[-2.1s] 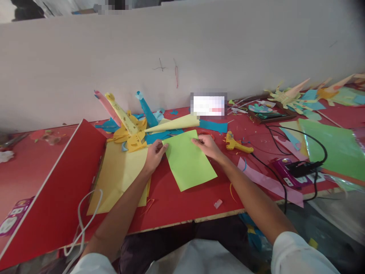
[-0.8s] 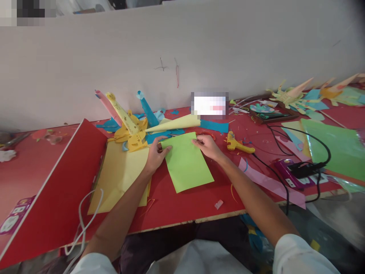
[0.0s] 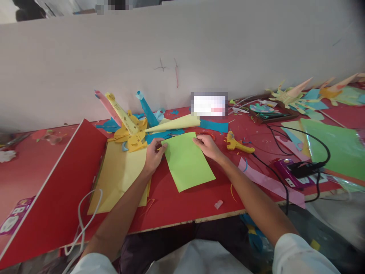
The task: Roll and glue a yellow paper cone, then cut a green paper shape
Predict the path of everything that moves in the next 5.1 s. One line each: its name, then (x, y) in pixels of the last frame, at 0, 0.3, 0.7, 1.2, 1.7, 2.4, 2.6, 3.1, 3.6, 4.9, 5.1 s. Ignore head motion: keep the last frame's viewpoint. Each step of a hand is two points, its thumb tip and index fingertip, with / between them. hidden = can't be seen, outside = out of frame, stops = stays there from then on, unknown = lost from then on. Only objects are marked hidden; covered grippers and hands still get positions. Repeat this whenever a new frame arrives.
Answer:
light green paper sheet: (188, 161) (188, 161) (189, 161) (191, 161) (190, 154) (191, 151) (191, 151) (193, 145) (194, 141) (186, 140) (186, 142)
left hand: (168, 144)/(164, 142) (166, 143)/(162, 144) (165, 141)/(163, 146) (171, 148)/(160, 158) (177, 152)/(172, 158) (182, 157)/(181, 159) (182, 156)/(181, 156) (183, 153)/(181, 154) (178, 151)/(173, 153) (174, 148)/(167, 154) (176, 149)/(169, 154)
right hand: (191, 138)/(202, 144) (192, 137)/(203, 144) (193, 138)/(203, 144) (194, 137)/(205, 143) (199, 132)/(209, 140) (202, 130)/(211, 140) (203, 129)/(212, 139) (208, 126)/(215, 138) (213, 124)/(220, 137) (203, 129)/(209, 138) (195, 134)/(204, 142)

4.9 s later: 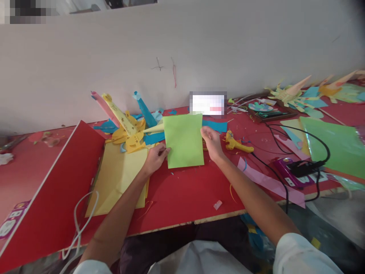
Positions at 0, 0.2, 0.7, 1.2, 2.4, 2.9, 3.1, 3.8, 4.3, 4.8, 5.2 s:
light green paper sheet: (184, 141) (185, 142) (182, 150) (183, 154) (185, 164) (187, 164) (186, 163) (186, 165) (187, 167) (187, 152) (195, 142)
left hand: (172, 149)/(165, 155) (174, 150)/(167, 155) (165, 144)/(161, 150) (159, 141)/(158, 146) (164, 144)/(160, 151) (167, 145)/(163, 145) (165, 144)/(161, 145) (170, 147)/(161, 158) (167, 146)/(167, 149) (171, 150)/(170, 136) (172, 155)/(178, 154)
right hand: (201, 129)/(208, 138) (193, 135)/(203, 142) (187, 141)/(197, 147) (187, 143)/(199, 148) (194, 135)/(204, 144) (193, 136)/(203, 143) (190, 138)/(202, 145) (186, 142)/(200, 147) (185, 144)/(197, 148) (195, 133)/(199, 140) (205, 126)/(205, 131)

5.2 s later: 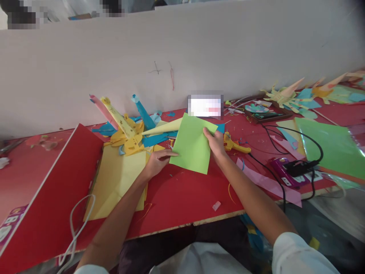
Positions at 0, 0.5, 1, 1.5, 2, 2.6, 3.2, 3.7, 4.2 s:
light green paper sheet: (193, 144) (184, 162) (185, 177) (184, 185) (185, 179) (186, 166) (187, 154) (185, 169) (180, 149)
left hand: (171, 157)/(176, 156) (168, 148)/(167, 152) (175, 157)/(172, 161) (175, 156)/(177, 156) (174, 157)/(176, 158) (171, 154)/(173, 155) (161, 151)/(164, 152) (176, 160)/(177, 145) (170, 156)/(170, 150)
right hand: (203, 128)/(203, 133) (187, 140)/(198, 147) (182, 150)/(180, 144) (178, 155)/(177, 156) (182, 150)/(179, 151) (190, 141)/(187, 143) (202, 131)/(200, 135) (193, 136)/(194, 138) (209, 125)/(194, 129)

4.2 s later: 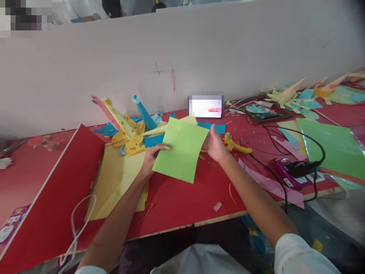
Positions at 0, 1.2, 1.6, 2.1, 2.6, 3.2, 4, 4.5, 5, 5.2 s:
light green paper sheet: (181, 149) (185, 143) (178, 140) (182, 150) (180, 151) (182, 152) (181, 151) (183, 152) (182, 153) (180, 156)
left hand: (171, 157)/(171, 151) (169, 148)/(168, 154) (161, 143)/(159, 147) (167, 146)/(161, 148) (166, 146)/(161, 143) (166, 146)/(164, 146) (163, 146)/(163, 145) (165, 146)/(164, 145) stops
right hand: (210, 125)/(195, 130) (196, 134)/(189, 134) (194, 142)/(189, 123) (188, 142)/(185, 137) (189, 140)/(188, 136) (190, 138)/(189, 140) (190, 139)/(190, 139) (191, 138)/(191, 139) (191, 138)/(191, 140) (188, 145)/(188, 143)

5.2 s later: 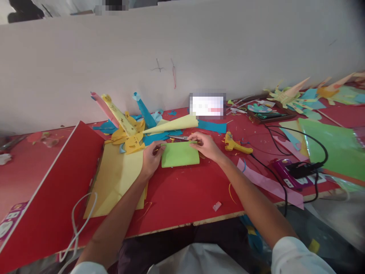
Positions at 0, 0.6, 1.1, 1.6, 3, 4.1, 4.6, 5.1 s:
light green paper sheet: (180, 155) (185, 160) (187, 154) (186, 155) (194, 147) (193, 143) (195, 140) (199, 134)
left hand: (166, 145)/(166, 145) (170, 149)/(168, 148) (171, 148)/(165, 151) (172, 149)/(164, 152) (187, 129)/(176, 139) (188, 139)/(178, 144) (188, 141)/(179, 146) (185, 136)/(181, 139)
right hand: (188, 144)/(188, 142) (183, 149)/(196, 154) (187, 143)/(199, 148) (186, 143)/(198, 149) (202, 128)/(210, 138) (200, 131)/(210, 141) (203, 130)/(214, 141) (213, 125)/(218, 140)

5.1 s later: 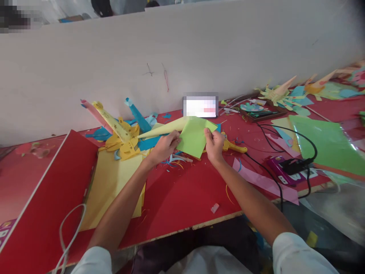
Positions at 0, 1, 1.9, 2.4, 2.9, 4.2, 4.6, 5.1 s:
light green paper sheet: (194, 137) (186, 131) (189, 150) (190, 153) (191, 157) (192, 128) (193, 126) (191, 131)
left hand: (180, 140)/(176, 142) (181, 136)/(174, 144) (182, 139)/(177, 141) (177, 140)/(181, 138) (181, 140)/(181, 142) (186, 139)/(182, 131) (188, 139)/(183, 132) (174, 132)/(175, 131)
right hand: (207, 128)/(213, 142) (195, 132)/(199, 141) (192, 135)/(201, 143) (194, 133)/(196, 140) (193, 135)/(193, 142) (202, 128)/(199, 141) (200, 128)/(196, 138) (198, 129)/(201, 140)

